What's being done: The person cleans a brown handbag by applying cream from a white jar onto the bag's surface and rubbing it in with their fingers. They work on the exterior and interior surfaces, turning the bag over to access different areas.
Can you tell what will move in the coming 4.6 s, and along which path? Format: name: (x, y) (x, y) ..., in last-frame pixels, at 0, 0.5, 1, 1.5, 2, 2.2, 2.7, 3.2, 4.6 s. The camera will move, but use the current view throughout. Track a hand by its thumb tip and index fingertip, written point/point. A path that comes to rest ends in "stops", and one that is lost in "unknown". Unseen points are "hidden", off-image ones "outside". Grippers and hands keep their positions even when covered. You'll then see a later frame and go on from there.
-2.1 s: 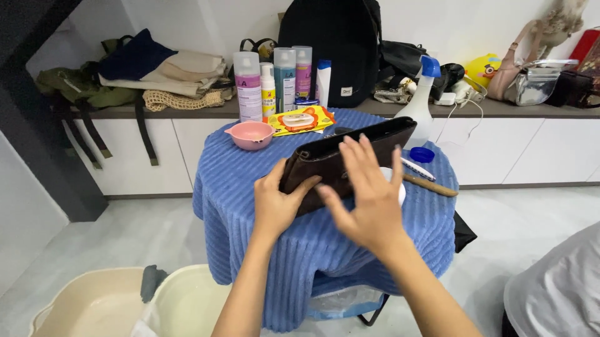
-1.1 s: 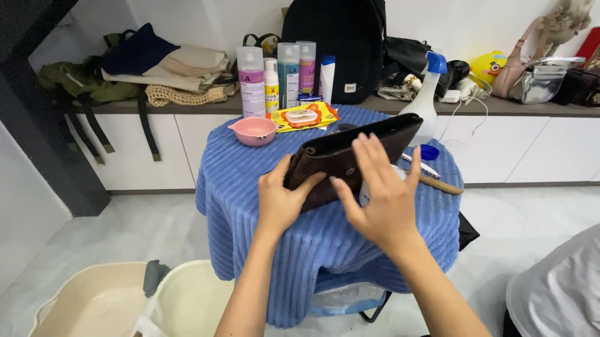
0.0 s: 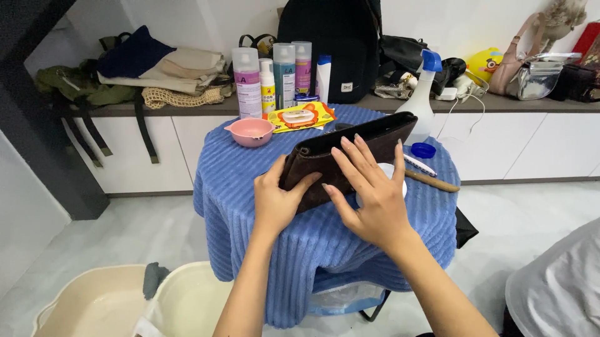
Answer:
right hand: (326, 185)/(332, 149) (335, 183)/(338, 154) (334, 164)/(352, 151) (338, 174)/(349, 148) (314, 187)/(324, 154) (304, 188)/(315, 155) (288, 199)/(290, 156) (353, 159)/(364, 169) (339, 169)/(352, 137)

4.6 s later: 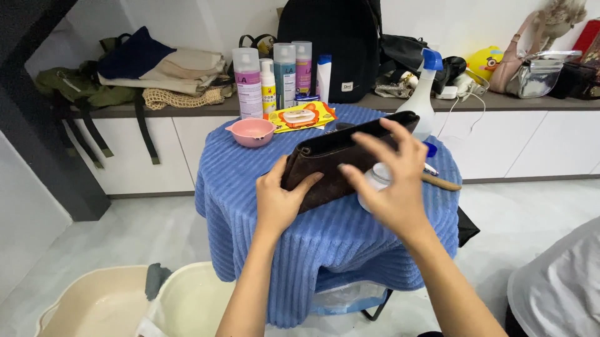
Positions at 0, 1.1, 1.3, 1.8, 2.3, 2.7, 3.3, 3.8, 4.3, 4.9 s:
right hand: (341, 169)/(354, 136) (283, 207)/(303, 147) (285, 196)/(306, 146) (290, 204)/(306, 145) (363, 161)/(393, 117) (336, 183)/(357, 127) (394, 140)/(410, 107) (400, 131)/(406, 115) (387, 193)/(387, 168) (380, 198)/(383, 178)

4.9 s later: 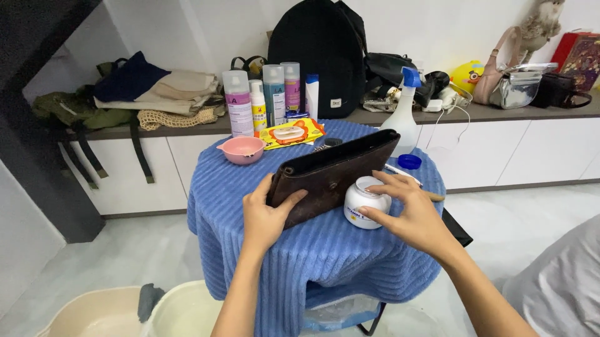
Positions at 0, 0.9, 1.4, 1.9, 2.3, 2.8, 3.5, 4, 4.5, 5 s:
left hand: (306, 192)/(293, 183) (307, 191)/(293, 183) (303, 195)/(289, 184) (304, 197)/(292, 184) (304, 195)/(290, 184) (304, 196)/(291, 186) (290, 201)/(292, 184) (303, 196)/(295, 178) stops
right hand: (363, 212)/(366, 193) (361, 208)/(367, 190) (321, 215)/(329, 163) (288, 217)/(294, 161) (289, 206)/(311, 160) (296, 219)/(295, 169) (280, 209)/(290, 181) (301, 206)/(296, 163) (303, 216)/(297, 172) (275, 217)/(305, 169)

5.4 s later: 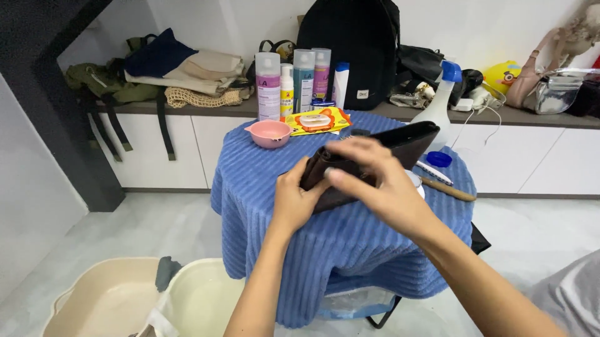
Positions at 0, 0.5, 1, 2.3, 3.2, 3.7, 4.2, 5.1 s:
left hand: (330, 179)/(320, 174) (334, 184)/(325, 173) (334, 184)/(326, 172) (317, 194)/(319, 170) (335, 183)/(324, 172) (335, 185)/(324, 171) (333, 185)/(319, 173) (336, 181)/(323, 176)
right hand: (334, 178)/(327, 150) (323, 197)/(329, 154) (333, 201)/(330, 160) (324, 195)/(337, 158) (324, 209)/(324, 163) (348, 203)/(346, 176) (385, 192)/(403, 184) (431, 184)/(434, 177)

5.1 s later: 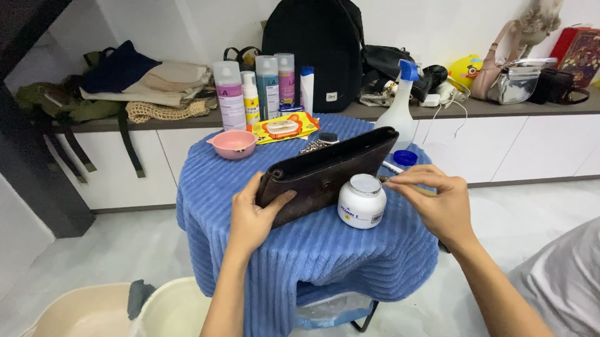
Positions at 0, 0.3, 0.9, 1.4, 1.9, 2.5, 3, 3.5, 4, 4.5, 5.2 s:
right hand: (391, 186)/(393, 179) (399, 175)/(364, 184) (392, 156)/(354, 184) (397, 161)/(365, 191) (412, 148)/(365, 177) (421, 159)/(403, 128) (423, 149)/(401, 127) (425, 136)/(401, 126) (430, 140)/(406, 120) (374, 193)/(377, 187) (390, 160)/(400, 126)

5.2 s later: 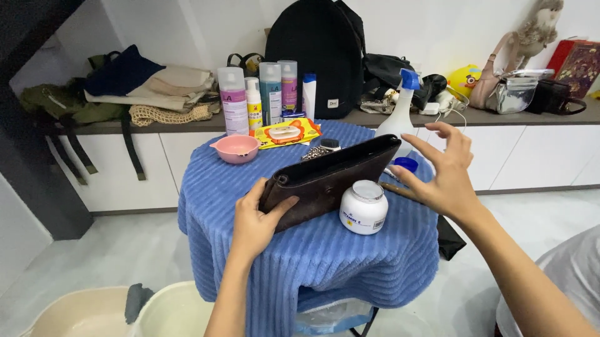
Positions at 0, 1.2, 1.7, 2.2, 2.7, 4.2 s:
right hand: (390, 168)/(401, 135) (389, 157)/(399, 140) (394, 150)/(399, 139) (395, 162)/(394, 135) (415, 164)/(409, 130) (429, 158)/(400, 144)

